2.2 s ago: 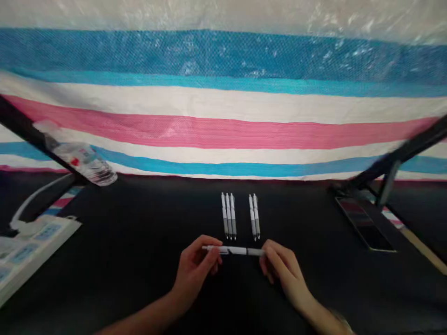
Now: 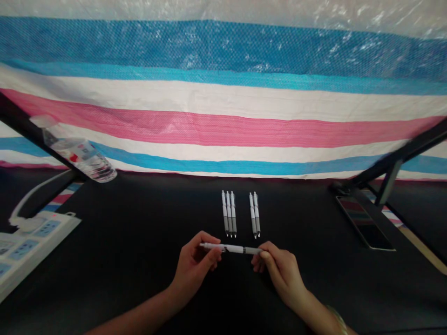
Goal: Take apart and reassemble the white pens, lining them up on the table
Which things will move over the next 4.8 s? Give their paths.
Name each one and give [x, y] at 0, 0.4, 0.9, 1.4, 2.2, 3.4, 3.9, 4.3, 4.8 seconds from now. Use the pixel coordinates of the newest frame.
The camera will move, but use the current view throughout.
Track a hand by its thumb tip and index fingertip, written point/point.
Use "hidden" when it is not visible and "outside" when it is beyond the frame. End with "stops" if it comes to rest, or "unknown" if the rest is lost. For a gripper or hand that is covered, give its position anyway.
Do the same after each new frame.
white pen with grey grip: [234, 248] [230, 246] [228, 243] [228, 245] [223, 247] [221, 252] [219, 219] stops
left hand: [222, 246]/[218, 246] [217, 241]/[215, 244] [216, 236]/[214, 239] [219, 237]/[216, 240] [225, 235]/[219, 214] [223, 233]/[217, 218] [224, 207]/[220, 191] [219, 227]/[218, 212] [221, 255]/[227, 247]
right hand: [259, 250]/[255, 263] [256, 254]/[252, 255] [254, 253]/[251, 264] [250, 259]/[257, 276] [241, 267]/[236, 261] [242, 270]/[236, 262] [242, 269]/[236, 262] [255, 251]/[241, 241] [251, 244]/[242, 235]

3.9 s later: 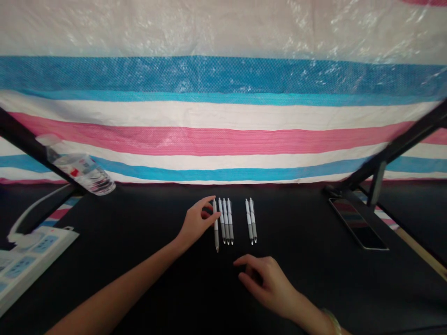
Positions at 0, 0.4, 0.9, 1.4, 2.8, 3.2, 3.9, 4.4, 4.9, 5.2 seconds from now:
white pen with grey grip: [249, 221] [249, 221] [249, 220] [249, 227] [226, 261] [225, 261] [225, 261] [224, 258] [223, 252] [224, 250]
left hand: [221, 214]/[216, 198] [216, 234]/[215, 219] [218, 262]/[224, 254] [220, 267]/[225, 263] [214, 257]/[220, 257] [212, 256]/[219, 258] [211, 256]/[218, 255] [211, 255]/[217, 254] [202, 248]/[209, 248] [199, 247]/[206, 246]
right hand: [240, 276]/[233, 269] [251, 257]/[238, 248] [248, 250]/[239, 242] [253, 256]/[242, 254] [245, 264]/[245, 282] [245, 270]/[240, 266] [250, 257]/[255, 280] [250, 255]/[251, 273] [264, 257]/[269, 257] [268, 254]/[273, 256]

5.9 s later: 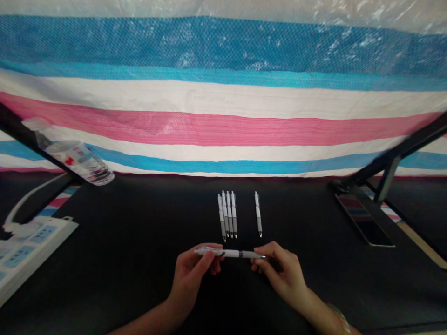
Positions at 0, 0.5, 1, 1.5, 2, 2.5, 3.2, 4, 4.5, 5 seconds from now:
white pen with grey grip: [230, 253] [229, 256] [228, 254] [227, 253] [226, 250] [229, 252] [216, 245] [219, 258] [219, 256] [219, 253]
left hand: [214, 250]/[221, 248] [215, 251]/[222, 250] [213, 249]/[220, 248] [213, 248]/[220, 248] [213, 246]/[220, 246] [214, 248]/[223, 248] [215, 234]/[209, 212] [223, 242]/[215, 220] [222, 240]/[212, 220] [224, 238]/[213, 216]
right hand: [256, 259]/[254, 256] [257, 260]/[258, 276] [251, 263]/[249, 257] [253, 260]/[253, 267] [250, 262]/[248, 268] [253, 253]/[260, 282] [247, 259]/[238, 260] [245, 264]/[238, 265] [245, 264]/[237, 263] [243, 271]/[241, 275]

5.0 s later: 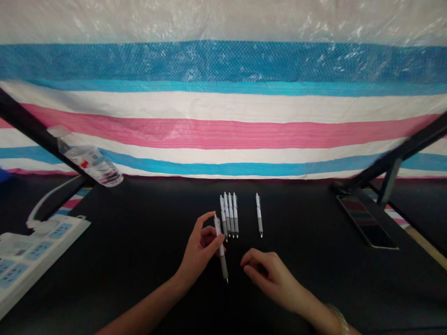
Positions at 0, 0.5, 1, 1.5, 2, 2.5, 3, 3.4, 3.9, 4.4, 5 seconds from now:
white pen with grey grip: [221, 250] [221, 219] stops
white pen with grey grip: [259, 215] [259, 215] [259, 215] [261, 235] [235, 258] [233, 262] [231, 261] [230, 255] [230, 254] [232, 250] [235, 250]
left hand: [225, 236]/[215, 216] [223, 208]/[219, 191] [227, 257]/[235, 242] [227, 273]/[237, 260] [217, 258]/[216, 257] [214, 256]/[213, 265] [211, 251]/[209, 262] [211, 246]/[208, 255] [210, 246]/[208, 255] [208, 243]/[206, 251] [208, 243]/[206, 252]
right hand: [244, 269]/[242, 272] [247, 262]/[248, 269] [264, 237]/[250, 230] [268, 244]/[269, 243] [253, 252]/[248, 255] [256, 264]/[252, 255] [258, 255]/[257, 278] [259, 256]/[257, 263] [262, 252]/[259, 264] [266, 253]/[264, 253] [283, 252]/[284, 255]

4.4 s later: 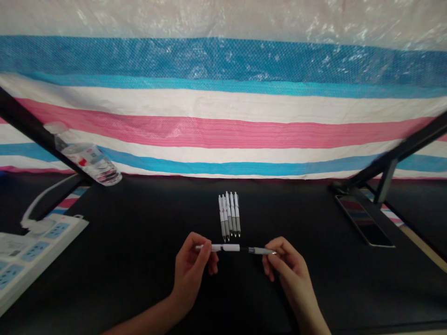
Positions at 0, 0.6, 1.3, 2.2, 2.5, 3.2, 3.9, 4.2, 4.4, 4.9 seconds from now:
white pen with grey grip: [235, 248] [238, 248] [233, 250] [232, 249] [231, 250] [229, 250] [225, 247] [222, 255] stops
left hand: [211, 241]/[209, 250] [211, 242]/[209, 251] [215, 244]/[212, 250] [212, 240]/[211, 248] [212, 239]/[211, 248] [213, 239]/[213, 245] [221, 244]/[225, 240] [224, 241]/[216, 213] [226, 244]/[222, 222] [225, 241]/[220, 222]
right hand: [269, 251]/[267, 251] [286, 250]/[286, 253] [260, 255]/[257, 252] [261, 255]/[254, 256] [258, 256]/[252, 267] [253, 258]/[251, 274] [242, 265]/[241, 278] stops

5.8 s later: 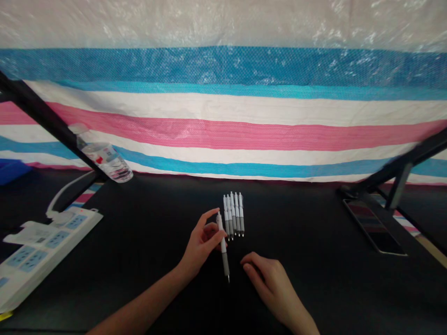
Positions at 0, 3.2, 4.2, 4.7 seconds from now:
left hand: [226, 232]/[219, 212] [252, 261]/[259, 243] [245, 242]/[248, 228] [236, 231]/[238, 223]

